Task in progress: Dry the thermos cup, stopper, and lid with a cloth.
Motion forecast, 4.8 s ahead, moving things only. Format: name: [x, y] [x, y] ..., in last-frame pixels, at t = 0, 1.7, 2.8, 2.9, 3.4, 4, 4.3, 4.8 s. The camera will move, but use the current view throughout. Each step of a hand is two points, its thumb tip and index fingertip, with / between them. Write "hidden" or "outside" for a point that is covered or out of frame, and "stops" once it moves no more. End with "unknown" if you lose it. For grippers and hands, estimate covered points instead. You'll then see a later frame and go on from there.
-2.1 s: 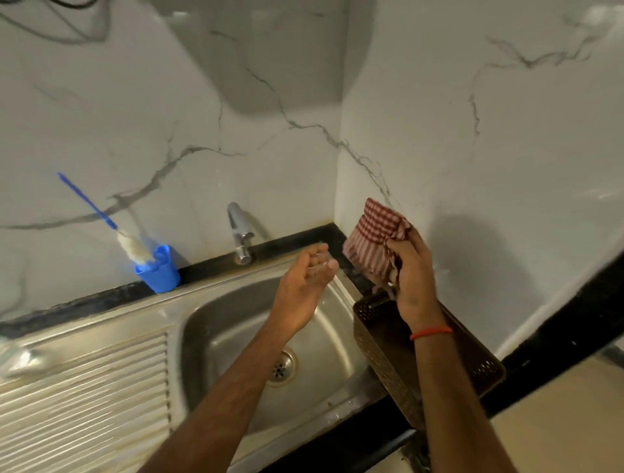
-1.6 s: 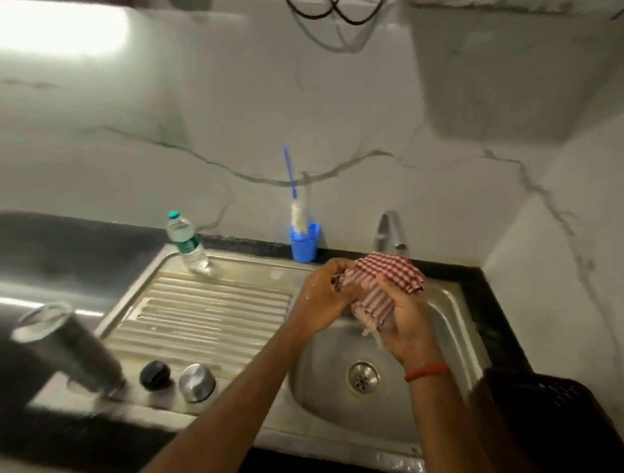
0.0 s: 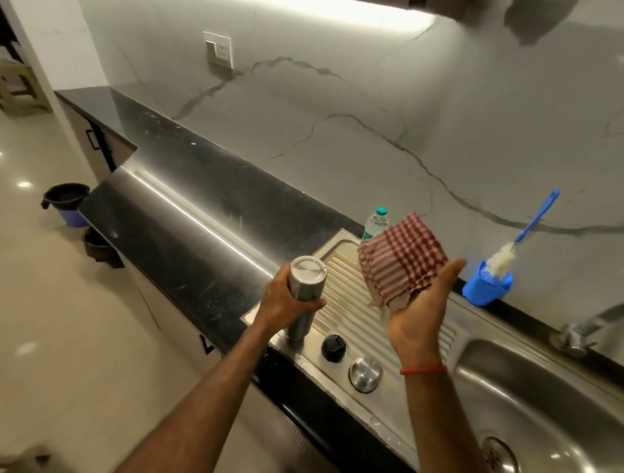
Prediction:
red and white checkered cloth: hidden [344, 262] [440, 273] [442, 262] [546, 296] outside outside outside
stainless steel thermos flask: [304, 296] [329, 264] [420, 250] [427, 246] [473, 256] [536, 279] [530, 286] [514, 291]
left hand: [326, 308]/[307, 265] [317, 212]/[313, 196] [412, 211]/[382, 214] [425, 209]/[396, 213] [429, 209]/[414, 220] [491, 263]/[490, 264] [480, 260]/[481, 263] [491, 299]/[522, 342]

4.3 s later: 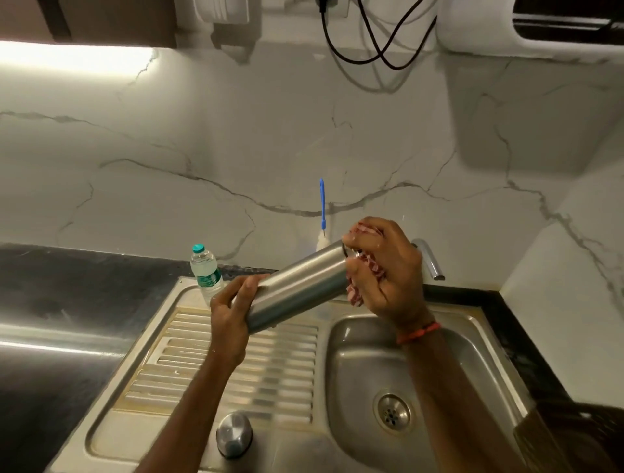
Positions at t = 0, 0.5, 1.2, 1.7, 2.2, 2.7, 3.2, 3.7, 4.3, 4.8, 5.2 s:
red and white checkered cloth: [365, 265] [342, 235] [308, 283] [305, 233] [261, 346] [243, 340] [257, 336] [271, 310] [240, 294] [234, 299] [260, 211]
stainless steel thermos flask: [300, 287] [304, 290] [296, 264] [304, 293] [249, 266] [230, 282] [224, 313] [234, 303] [232, 283] [234, 277] [262, 304]
left hand: [255, 280]/[268, 278] [290, 307]/[326, 333] [281, 265]/[299, 262] [283, 285]/[303, 273] [215, 276]/[276, 273] [217, 271]/[267, 285] [226, 291]/[265, 293] [242, 287]/[273, 291] [198, 294]/[271, 287] [209, 285]/[248, 277] [237, 286]/[261, 287]
right hand: [355, 240]/[351, 227] [318, 224]/[331, 192] [297, 276]/[319, 238] [310, 205]/[317, 174] [255, 312]/[239, 284] [234, 349]/[228, 309] [256, 329]/[255, 291] [290, 269]/[287, 240] [205, 338]/[205, 278] [232, 322]/[226, 278] [256, 198]/[243, 191]

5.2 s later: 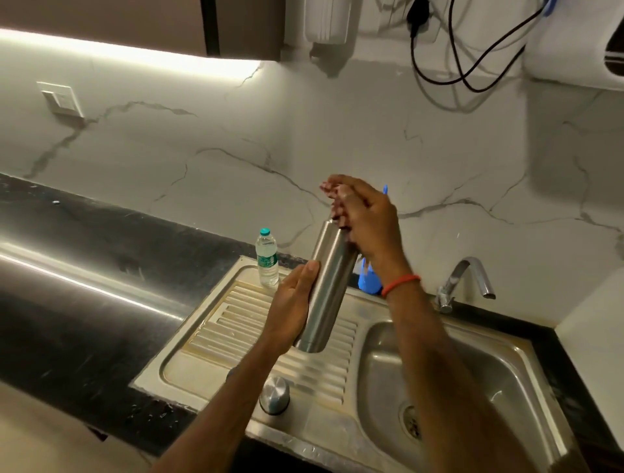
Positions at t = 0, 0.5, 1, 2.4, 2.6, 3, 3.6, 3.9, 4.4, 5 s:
red and white checkered cloth: [338, 203] [352, 204] [342, 200] [334, 304] [313, 308] [299, 311] [297, 320] [288, 325] [301, 332] [249, 318]
stainless steel thermos flask: [328, 280] [329, 287] [332, 280] [197, 295] [193, 313] [192, 331] [185, 335] stops
left hand: [312, 260]/[325, 268] [313, 259]/[338, 281] [307, 252]/[360, 288] [229, 313]/[196, 288] [221, 333]/[192, 309] [215, 351]/[190, 324] [208, 350]/[166, 344] [221, 374]/[208, 370] [248, 386]/[246, 359] [263, 318]/[273, 327]
right hand: [338, 191]/[327, 184] [336, 216]/[342, 191] [338, 194]/[336, 179] [351, 282]/[338, 277] [323, 288]/[316, 283] [308, 301]/[300, 287] [298, 306]/[296, 302] [286, 314]/[288, 309] [303, 320]/[303, 314] [255, 326]/[258, 294]

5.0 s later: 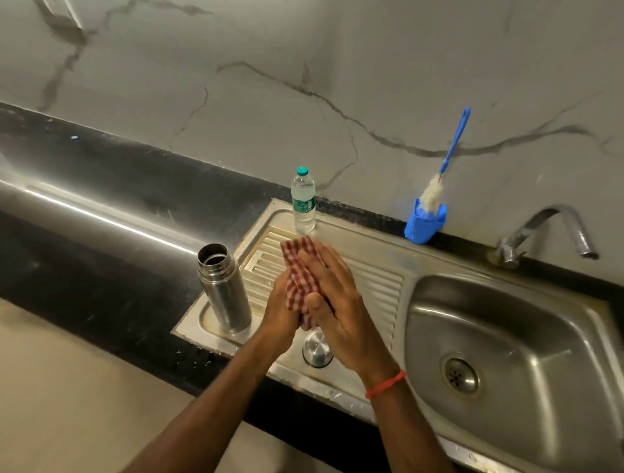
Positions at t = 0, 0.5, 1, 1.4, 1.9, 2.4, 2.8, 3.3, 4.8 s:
red and white checkered cloth: [301, 276] [319, 266] [364, 263] [383, 252] [435, 250] [455, 276] [496, 264] [511, 256] [505, 235]
black thermos stopper: hidden hidden [349, 251] [377, 254] [412, 258] [443, 262] [436, 215] [455, 225] hidden
left hand: [312, 272]/[324, 283] [324, 255]/[329, 254] [355, 217]/[353, 242] [389, 234]/[397, 231] [435, 226]/[434, 231] [446, 220]/[435, 249] [426, 212]/[443, 216] [474, 220]/[459, 207] [502, 221]/[487, 219]
right hand: [310, 287]/[309, 247] [308, 294]/[322, 251] [385, 219]/[365, 234] [375, 258]/[397, 219] [448, 238]/[443, 227] [481, 229]/[449, 237] [533, 231]/[479, 230] [561, 227]/[513, 214] [501, 239]/[519, 203]

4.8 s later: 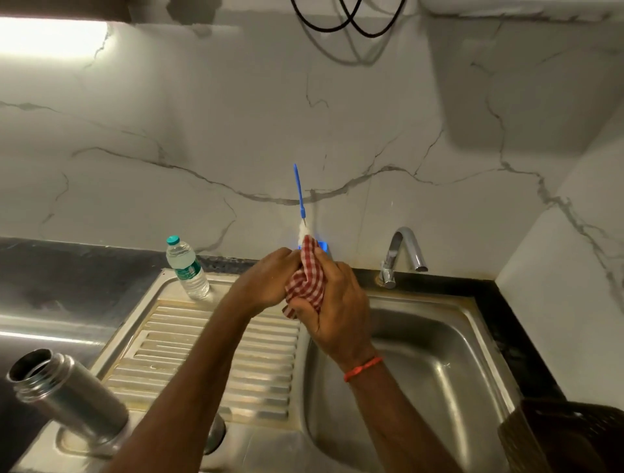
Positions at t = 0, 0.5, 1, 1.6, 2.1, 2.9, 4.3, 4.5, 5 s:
red and white checkered cloth: [306, 281] [310, 274] [329, 292] [312, 276] [339, 284] [305, 302] [276, 321] [279, 322] [298, 318]
black thermos stopper: hidden hidden [316, 277] [299, 278] [282, 274] [197, 339] [153, 430] stops
steel thermos cup lid: [215, 433] [215, 433] [215, 433] [215, 433] [215, 433] [215, 433] [215, 433] [215, 433] [214, 415]
left hand: [314, 265]/[308, 264] [310, 257]/[317, 269] [308, 242]/[310, 264] [296, 262]/[304, 266] [280, 263]/[289, 287] [211, 310]/[205, 319] [168, 442]/[155, 404] [169, 439]/[173, 386] [216, 424]/[203, 392]
right hand: [296, 287]/[318, 249] [305, 280]/[325, 250] [337, 252]/[313, 259] [324, 247]/[318, 256] [352, 247]/[323, 258] [309, 257]/[283, 271] [279, 284]/[268, 288] [283, 283]/[271, 288] [305, 280]/[286, 284]

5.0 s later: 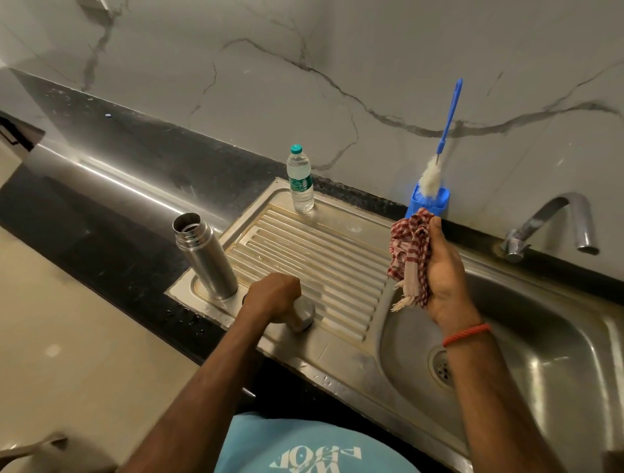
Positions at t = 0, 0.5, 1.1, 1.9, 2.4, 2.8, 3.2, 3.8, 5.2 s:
red and white checkered cloth: [411, 257] [435, 244] [366, 241] [384, 259] [394, 228] [395, 264] [408, 250] [390, 265] [402, 243]
steel thermos cup lid: [301, 313] [339, 256] [356, 252] [375, 225] [375, 248] [364, 255] [364, 256] [369, 281] [385, 256]
left hand: [305, 320]/[299, 292] [352, 239]/[333, 229] [292, 223]/[334, 195] [319, 192]/[354, 173] [318, 203]/[369, 193] [360, 204]/[368, 223] [359, 225]/[389, 259] [364, 221]/[393, 253] [389, 212]/[397, 246]
right hand: [434, 220]/[406, 219] [476, 216]/[431, 206] [379, 213]/[362, 228] [414, 210]/[373, 218] [400, 217]/[396, 210] [404, 222]/[384, 229] [412, 225]/[420, 225] [379, 272]/[391, 219] [400, 241]/[417, 232]

